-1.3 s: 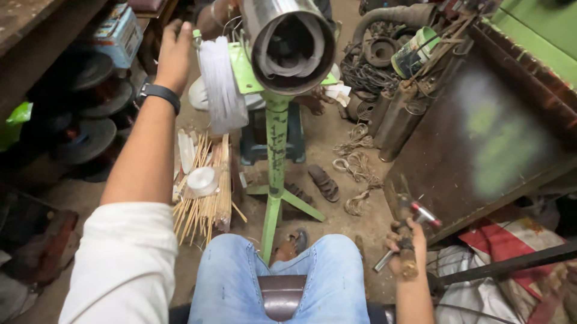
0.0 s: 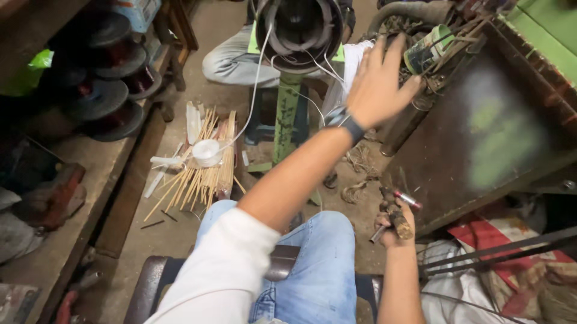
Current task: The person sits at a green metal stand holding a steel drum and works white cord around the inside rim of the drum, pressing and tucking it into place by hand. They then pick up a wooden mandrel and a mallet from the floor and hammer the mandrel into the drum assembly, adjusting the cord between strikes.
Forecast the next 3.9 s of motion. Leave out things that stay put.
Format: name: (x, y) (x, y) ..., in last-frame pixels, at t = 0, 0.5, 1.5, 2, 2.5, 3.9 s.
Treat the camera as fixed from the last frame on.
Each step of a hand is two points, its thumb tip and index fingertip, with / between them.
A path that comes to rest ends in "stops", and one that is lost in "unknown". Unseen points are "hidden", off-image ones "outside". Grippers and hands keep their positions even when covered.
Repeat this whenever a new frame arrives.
wooden mandrel and red-tipped mallet: (395, 214) (387, 181) hidden hidden hidden hidden
steel drum on green swivel mount: (298, 29) (308, 18) (308, 18) (308, 18) (308, 18) (313, 12)
hank of white cord: (347, 76) (354, 96) stops
left hand: (418, 74)/(398, 28) (317, 249)/(313, 202) unknown
right hand: (398, 197)/(387, 196) (368, 204)/(367, 189) (358, 215)/(356, 189) (410, 236)/(400, 219) (461, 219)/(453, 217) (389, 192)/(395, 189)

